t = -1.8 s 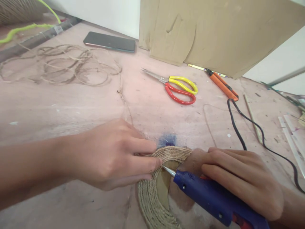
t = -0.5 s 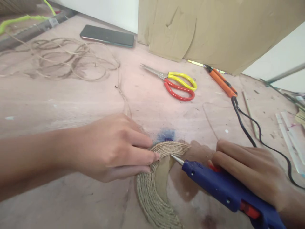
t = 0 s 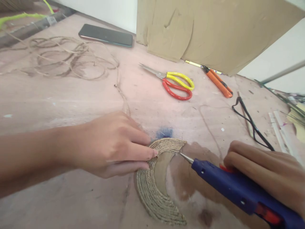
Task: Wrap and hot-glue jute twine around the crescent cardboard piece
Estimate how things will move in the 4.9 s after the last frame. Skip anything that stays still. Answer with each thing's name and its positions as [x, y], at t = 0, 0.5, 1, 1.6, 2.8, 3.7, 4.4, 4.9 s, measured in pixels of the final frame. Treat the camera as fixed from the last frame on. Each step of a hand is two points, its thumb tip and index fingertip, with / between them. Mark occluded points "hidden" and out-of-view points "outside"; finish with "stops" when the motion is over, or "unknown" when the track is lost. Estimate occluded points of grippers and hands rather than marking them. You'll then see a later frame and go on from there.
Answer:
blue hot glue gun: [236, 191] [209, 187] [208, 185] [214, 182] [223, 224] outside outside outside
left hand: [152, 162]/[146, 164] [153, 164]/[145, 164] [152, 164]/[144, 168] [152, 163]/[145, 167] [162, 176]/[166, 163] [157, 194]/[149, 218] [166, 205]/[150, 217] [144, 95]/[128, 111]
right hand: [234, 168]/[228, 176] [207, 166]/[203, 171] [201, 162]/[199, 170] [207, 165]/[210, 171] [247, 216]/[211, 198] [201, 187]/[190, 193] [205, 186]/[194, 200] [209, 191]/[200, 202]

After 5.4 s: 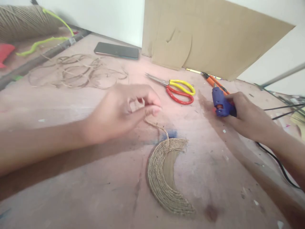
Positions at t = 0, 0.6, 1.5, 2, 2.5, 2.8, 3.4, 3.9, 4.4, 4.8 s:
blue hot glue gun: [218, 147] [220, 106] stops
twine-covered cardboard crescent: [160, 173] [160, 173] [159, 173] [176, 167] [174, 165] [170, 165] [169, 165] [171, 169] stops
loose jute twine: [86, 71] [85, 70] [86, 71] [86, 70] [87, 71] [91, 71] [92, 72] stops
left hand: [159, 107]/[155, 112] [169, 132]/[172, 140] [162, 146]/[170, 146] [161, 151]/[151, 161] [163, 145]/[159, 152] [162, 142]/[159, 149] [162, 140]/[156, 147] [158, 143]/[154, 152] [159, 145]/[153, 154] [160, 146]/[155, 153]

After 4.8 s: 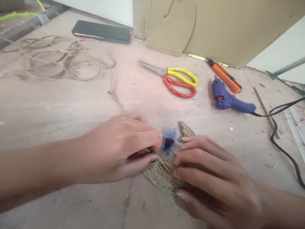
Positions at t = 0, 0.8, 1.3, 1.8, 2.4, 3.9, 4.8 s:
twine-covered cardboard crescent: [171, 178] [169, 180] [170, 181] [169, 181] [170, 180] [171, 180] [176, 180]
loose jute twine: [63, 58] [61, 58] [61, 58] [61, 58] [59, 58] [58, 58] [51, 53]
left hand: [155, 151]/[148, 161] [153, 151]/[145, 162] [153, 151]/[145, 162] [154, 150]/[144, 162] [152, 151]/[144, 162] [154, 150]/[144, 162] [150, 138]/[151, 147]
right hand: [179, 187]/[176, 183] [180, 185]/[173, 184] [181, 185]/[171, 178] [178, 187]/[168, 178] [179, 188]/[165, 175] [179, 187]/[175, 180] [186, 186]/[179, 175]

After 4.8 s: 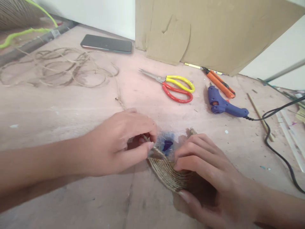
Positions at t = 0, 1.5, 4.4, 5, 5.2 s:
twine-covered cardboard crescent: [175, 179] [180, 186] [180, 179] [177, 180] [177, 181]
loose jute twine: [70, 67] [71, 68] [61, 64] stops
left hand: [151, 140]/[152, 148] [158, 150]/[152, 158] [156, 144]/[154, 148] [156, 146]/[157, 142] [154, 145]/[151, 143]
right hand: [184, 186]/[178, 175] [172, 149]/[172, 160] [171, 137]/[169, 141] [161, 140]/[161, 147] [162, 140]/[163, 149]

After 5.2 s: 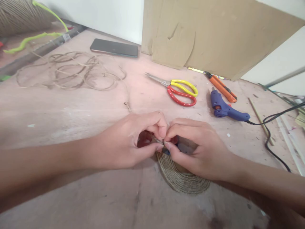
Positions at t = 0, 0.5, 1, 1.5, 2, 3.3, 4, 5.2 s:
twine-covered cardboard crescent: [183, 180] [187, 178] [186, 179] [183, 179] [181, 179] [182, 179] [179, 175] [176, 179]
loose jute twine: [79, 71] [78, 71] [79, 71] [81, 71] [83, 71] [82, 71] [82, 71] [89, 73]
left hand: [161, 146]/[159, 144] [158, 146]/[156, 147] [163, 145]/[162, 148] [167, 141]/[157, 147] [164, 139]/[149, 149] [159, 136]/[156, 142] [163, 150]/[157, 156] [161, 144]/[164, 154]

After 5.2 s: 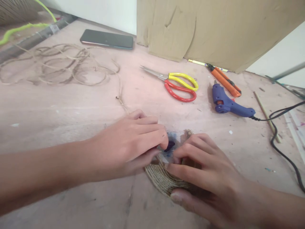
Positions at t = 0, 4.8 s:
red and yellow scissors: [171, 82] [225, 134]
right hand: [172, 190]/[168, 178] [196, 147]/[217, 133]

